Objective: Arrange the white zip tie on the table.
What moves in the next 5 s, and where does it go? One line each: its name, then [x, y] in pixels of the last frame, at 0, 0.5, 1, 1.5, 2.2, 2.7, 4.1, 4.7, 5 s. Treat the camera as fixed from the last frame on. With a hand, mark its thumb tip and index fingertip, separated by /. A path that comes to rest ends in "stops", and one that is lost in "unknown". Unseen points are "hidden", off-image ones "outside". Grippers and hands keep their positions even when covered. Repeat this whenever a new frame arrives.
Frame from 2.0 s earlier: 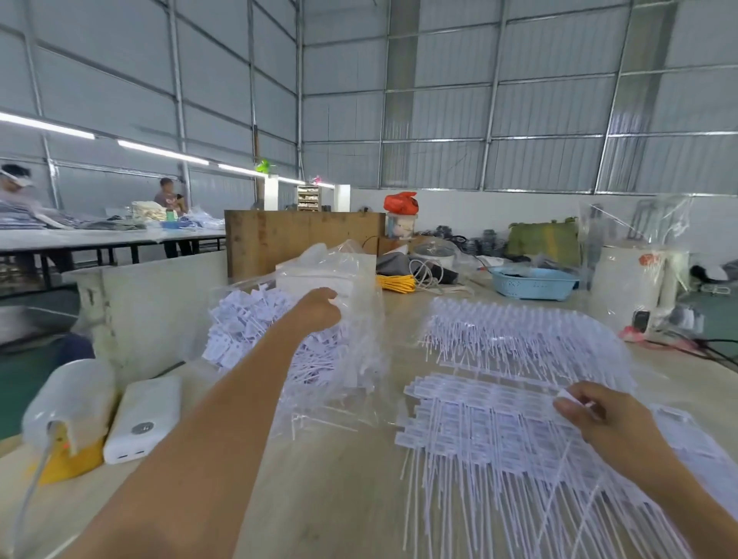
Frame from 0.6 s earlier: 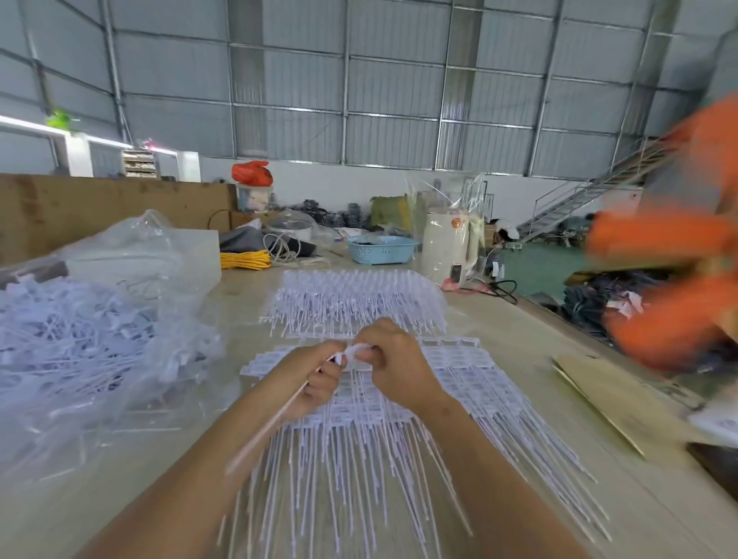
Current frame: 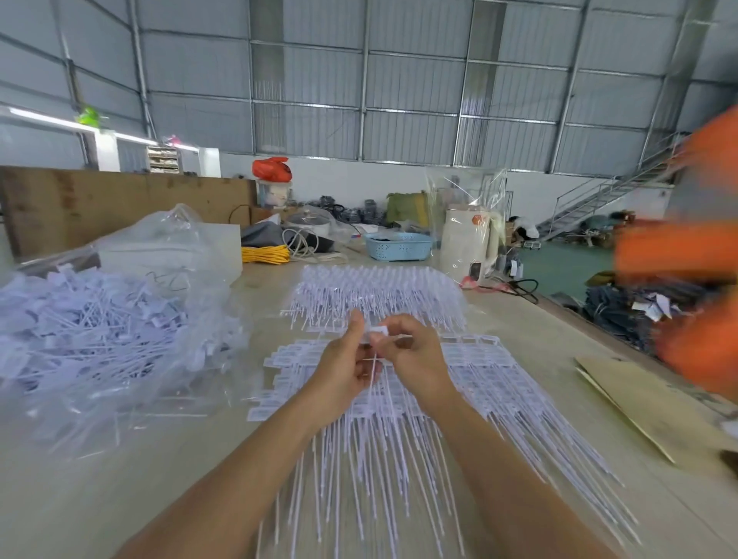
short strip of white zip ties: [376, 352] [400, 326] hidden hidden hidden hidden hidden hidden hidden
strip of white zip ties: hidden hidden [373, 348] [398, 354] [393, 325] [422, 376] [467, 410] [479, 381] [472, 373]
small bunch of white zip ties: hidden hidden hidden hidden hidden hidden hidden [336, 363] [291, 321]
left hand: [362, 310]/[395, 337] [399, 340]/[411, 341] [107, 316]/[104, 311] [287, 328]/[309, 320] [323, 317]/[324, 297] [319, 346]/[326, 353] [359, 320]/[375, 351] [361, 336]/[348, 365] [342, 274]/[327, 302]
right hand: [372, 333]/[374, 332] [402, 303]/[407, 292] [408, 319]/[403, 318] [386, 372]/[395, 360] [437, 357]/[433, 320] [452, 381]/[450, 345] [342, 354]/[340, 338] [355, 354]/[353, 349] [369, 337]/[375, 353]

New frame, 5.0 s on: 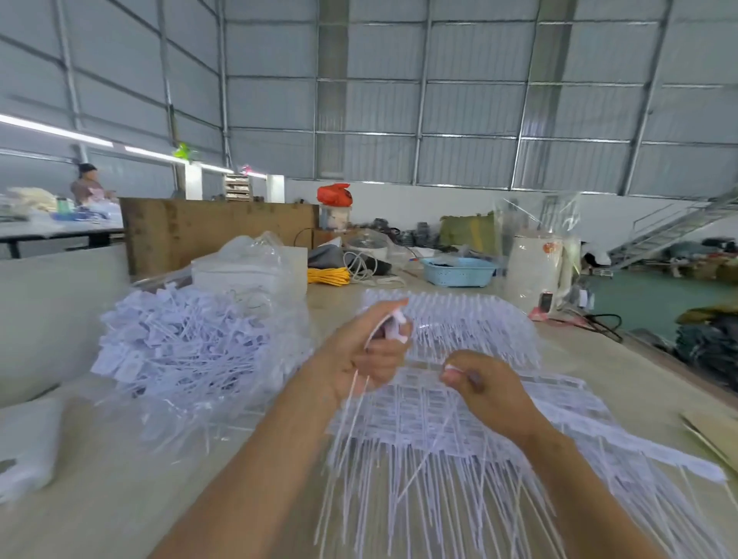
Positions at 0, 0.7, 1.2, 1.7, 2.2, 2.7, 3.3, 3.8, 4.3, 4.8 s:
strip of white zip ties: [565, 422] [546, 436] [575, 447] [598, 371] [490, 320] [475, 412] [512, 425] [527, 435] [532, 437] [540, 419]
small bunch of white zip ties: hidden hidden hidden hidden hidden hidden [378, 397] [404, 414] [400, 401] [384, 362]
left hand: [427, 307]/[411, 334] [277, 342]/[271, 329] [261, 331]/[259, 319] [427, 419]/[423, 395] [382, 358]/[404, 376] [383, 363]/[393, 384] [409, 365]/[399, 389] [400, 335]/[436, 381] [430, 373]/[430, 398] [403, 326]/[407, 335]
right hand: [442, 370]/[449, 388] [422, 388]/[441, 401] [433, 417]/[436, 414] [498, 339]/[484, 320] [422, 302]/[420, 302] [399, 390]/[397, 364] [404, 391]/[401, 394] [415, 386]/[406, 369] [420, 393]/[431, 418] [446, 360]/[461, 380]

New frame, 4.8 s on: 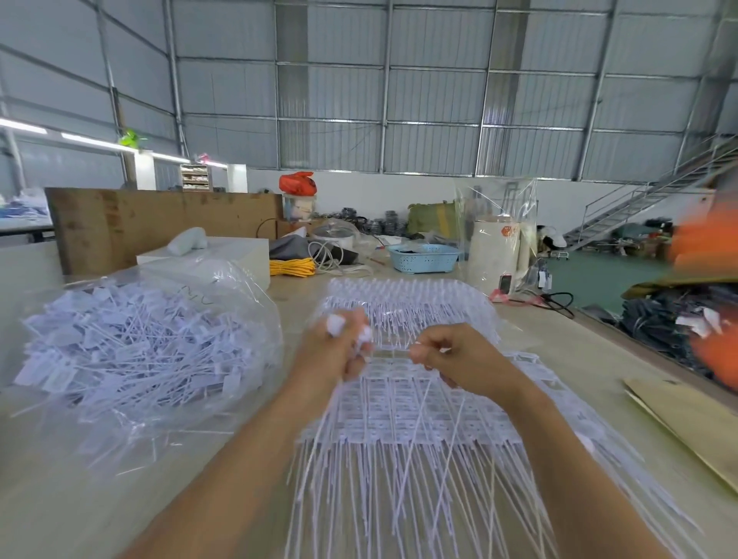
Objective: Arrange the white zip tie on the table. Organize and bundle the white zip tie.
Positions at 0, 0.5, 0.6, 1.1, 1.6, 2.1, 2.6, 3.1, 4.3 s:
strip of white zip ties: [496, 398] [496, 400] [496, 401] [486, 400] [469, 398] [489, 391] [438, 376] [500, 335] [449, 380]
small bunch of white zip ties: hidden hidden hidden hidden [364, 371] [343, 386] [380, 369] [350, 358] [207, 212]
left hand: [362, 314]/[367, 322] [201, 325]/[206, 306] [215, 341]/[216, 315] [388, 311]/[378, 326] [389, 351]/[388, 370] [364, 363]/[360, 381] [371, 315]/[407, 353] [365, 341]/[375, 343] [235, 184]/[239, 219]
right hand: [407, 345]/[422, 364] [399, 364]/[411, 379] [400, 369]/[411, 382] [400, 368]/[400, 363] [379, 373]/[393, 383] [407, 362]/[418, 379] [392, 334]/[379, 330] [475, 289]/[464, 285] [399, 333]/[415, 350]

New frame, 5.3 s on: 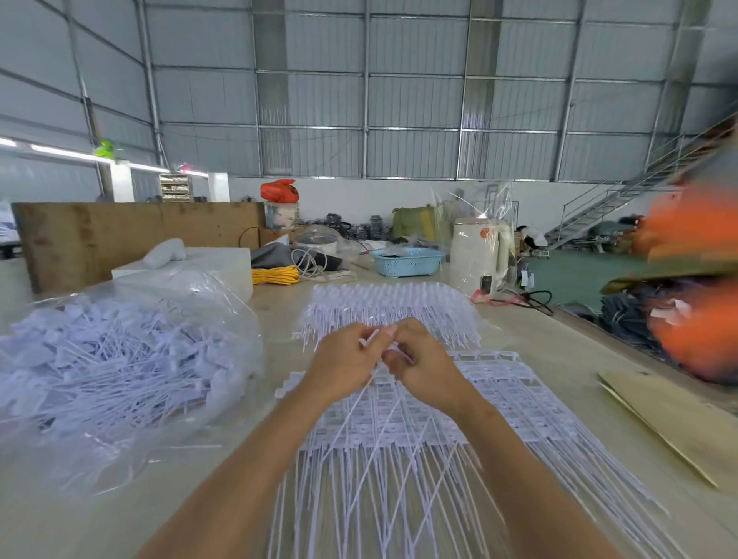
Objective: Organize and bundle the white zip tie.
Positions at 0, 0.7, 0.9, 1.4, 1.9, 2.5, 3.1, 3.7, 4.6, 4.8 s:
strip of white zip ties: [417, 378] [416, 384] [451, 359] [416, 376] [409, 381] [431, 350] [453, 308] [379, 375] [378, 369] [373, 356]
small bunch of white zip ties: hidden [360, 359] [332, 354] [364, 357] [359, 358] hidden hidden hidden hidden hidden
left hand: [394, 325]/[383, 348] [370, 351]/[367, 368] [348, 311]/[358, 321] [385, 325]/[392, 350] [377, 334]/[366, 361] [186, 331]/[175, 320] [365, 281]/[357, 292] [369, 344]/[366, 370] [393, 338]/[399, 370] [389, 347]/[388, 365]
right hand: [386, 351]/[373, 343] [379, 355]/[381, 361] [419, 320]/[424, 336] [388, 350]/[370, 320] [372, 365]/[377, 373] [411, 334]/[411, 347] [444, 298]/[436, 290] [375, 366]/[377, 381] [376, 343]/[366, 354] [359, 337]/[360, 346]

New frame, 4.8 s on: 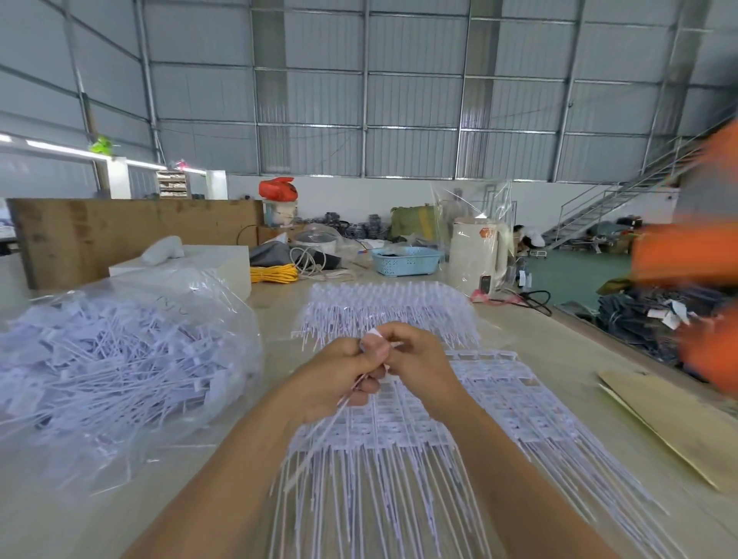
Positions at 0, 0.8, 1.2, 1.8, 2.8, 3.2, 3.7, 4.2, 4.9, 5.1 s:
strip of white zip ties: hidden [400, 374] [405, 371] [452, 382] [502, 378] [473, 383] [472, 377] [482, 371] [502, 379] [509, 385]
small bunch of white zip ties: hidden hidden hidden hidden [303, 374] [366, 376] [364, 361] [357, 362] [354, 345] [200, 256]
left hand: [391, 346]/[389, 364] [214, 347]/[199, 346] [209, 350]/[209, 320] [362, 343]/[361, 343] [326, 314]/[318, 329] [371, 321]/[378, 340] [377, 329]/[376, 336] [367, 326]/[373, 336] [372, 318]/[373, 314] [207, 255]/[177, 247]
right hand: [361, 336]/[361, 345] [368, 370]/[367, 356] [371, 371]/[371, 361] [354, 358]/[349, 348] [406, 308]/[407, 323] [368, 354]/[353, 343] [377, 352]/[384, 356] [378, 351]/[382, 360] [399, 339]/[386, 327] [401, 340]/[392, 329]

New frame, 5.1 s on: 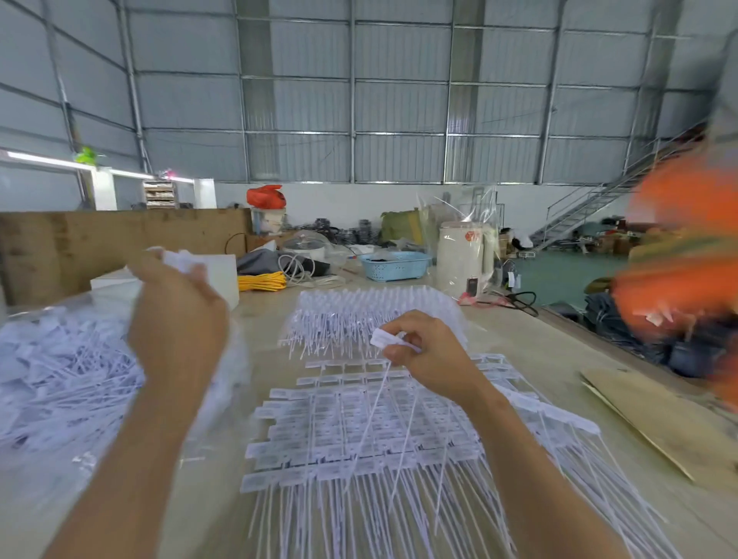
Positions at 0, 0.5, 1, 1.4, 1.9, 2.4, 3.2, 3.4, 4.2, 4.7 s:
strip of white zip ties: [490, 386] [482, 380] [469, 382] [457, 399] [517, 387] [470, 394] [500, 379] [504, 379] [477, 393] [440, 396]
small bunch of white zip ties: hidden hidden hidden hidden [300, 367] [348, 379] [334, 385] [326, 383] hidden hidden
left hand: [186, 266]/[155, 259] [199, 370]/[199, 337] [377, 329]/[376, 347] [367, 343]/[358, 364] [302, 324]/[306, 330] [368, 340]/[378, 362] [362, 359]/[359, 371] [350, 340]/[348, 346] [166, 361]/[146, 345] [363, 364]/[365, 374]
right hand: [384, 345]/[375, 335] [375, 350]/[367, 332] [377, 349]/[374, 335] [366, 370]/[373, 387] [422, 314]/[417, 328] [364, 363]/[362, 327] [387, 355]/[404, 366] [423, 315]/[423, 333] [382, 351]/[387, 363] [365, 383]/[364, 352]

